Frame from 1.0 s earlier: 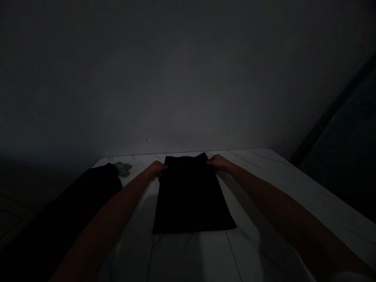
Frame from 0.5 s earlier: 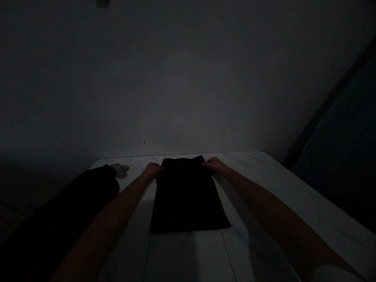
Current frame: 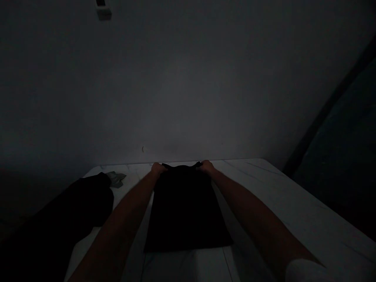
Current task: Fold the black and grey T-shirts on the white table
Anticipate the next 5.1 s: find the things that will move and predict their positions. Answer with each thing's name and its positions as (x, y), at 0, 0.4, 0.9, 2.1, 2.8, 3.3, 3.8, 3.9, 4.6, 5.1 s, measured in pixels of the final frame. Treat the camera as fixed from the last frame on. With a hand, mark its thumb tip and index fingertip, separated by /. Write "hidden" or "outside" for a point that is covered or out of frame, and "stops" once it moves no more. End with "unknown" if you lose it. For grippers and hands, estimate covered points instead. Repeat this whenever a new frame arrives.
black T-shirt: (184, 207) (183, 208) (183, 207) (186, 205) (184, 212) (186, 216) (186, 215) (186, 215) (186, 216) (185, 220)
left hand: (167, 167)/(162, 171) (163, 171)/(160, 177) (167, 175)/(160, 175) (159, 232)/(150, 229) (153, 252)/(142, 255) (158, 197)/(159, 202) (168, 194)/(167, 192) (167, 197)/(166, 194) (169, 201)/(172, 203) (168, 231)/(171, 228)
right hand: (196, 170)/(200, 169) (201, 169)/(204, 174) (202, 174)/(204, 174) (225, 224)/(227, 225) (228, 234)/(233, 242) unknown

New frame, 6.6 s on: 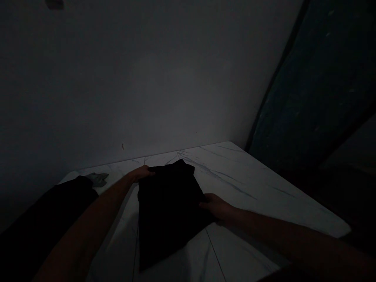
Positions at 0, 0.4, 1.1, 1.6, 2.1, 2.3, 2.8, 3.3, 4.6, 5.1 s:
black T-shirt: (170, 209) (194, 199) (236, 171) (239, 172) (234, 169) stops
black T-shirt: (41, 223) (41, 223) (41, 223) (41, 223) (41, 223) (41, 223) (41, 223) (41, 223) (47, 266) outside
left hand: (160, 176)/(156, 176) (175, 170)/(171, 169) (217, 148)/(212, 150) (222, 154)/(220, 149) (235, 166)/(228, 158) (248, 181)/(241, 170) (259, 216)/(249, 195) (94, 274)/(98, 246) unknown
right hand: (200, 208)/(194, 203) (225, 195)/(220, 190) (268, 173)/(265, 172) (273, 174)/(272, 174) (273, 168)/(268, 163) (252, 173)/(250, 165) unknown

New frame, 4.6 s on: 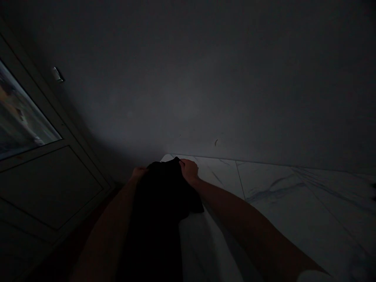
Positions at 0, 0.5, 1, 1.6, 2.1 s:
black T-shirt: (156, 227) (150, 240) (149, 260) hidden outside
right hand: (180, 162)/(179, 161) (190, 157)/(186, 155) (218, 168)/(212, 164) unknown

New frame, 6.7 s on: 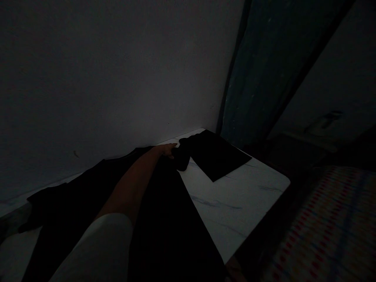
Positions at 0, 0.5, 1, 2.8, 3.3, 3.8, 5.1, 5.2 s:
black T-shirt: (144, 223) (147, 221) (137, 237) (148, 237) (148, 237) (145, 208) (144, 211) (142, 212)
left hand: (172, 159)/(177, 145) (172, 142)/(171, 139) (168, 161)/(169, 150) unknown

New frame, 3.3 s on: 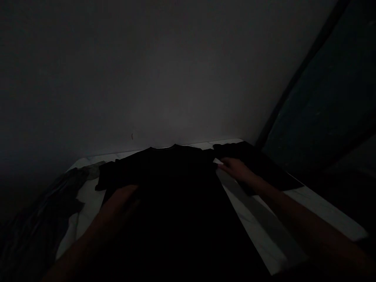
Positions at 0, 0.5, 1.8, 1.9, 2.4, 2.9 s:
black T-shirt: (173, 215) (170, 196) (169, 199) (167, 199) (165, 200) hidden
left hand: (141, 203)/(137, 188) (197, 151)/(197, 148) (197, 152)/(195, 148) (177, 149)/(177, 149) (143, 148)/(140, 149) unknown
right hand: (220, 166)/(221, 163) (207, 143)/(208, 147) (229, 161)/(229, 158) (214, 153)/(214, 150) (186, 147)/(187, 147) (139, 175)/(137, 169)

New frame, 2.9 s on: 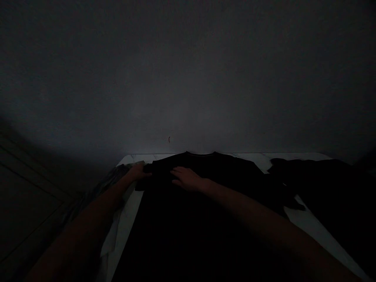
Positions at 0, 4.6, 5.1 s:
black T-shirt: hidden (235, 261) (224, 231)
right hand: (174, 183)/(172, 174) (225, 177)/(229, 165) (224, 219)/(220, 210)

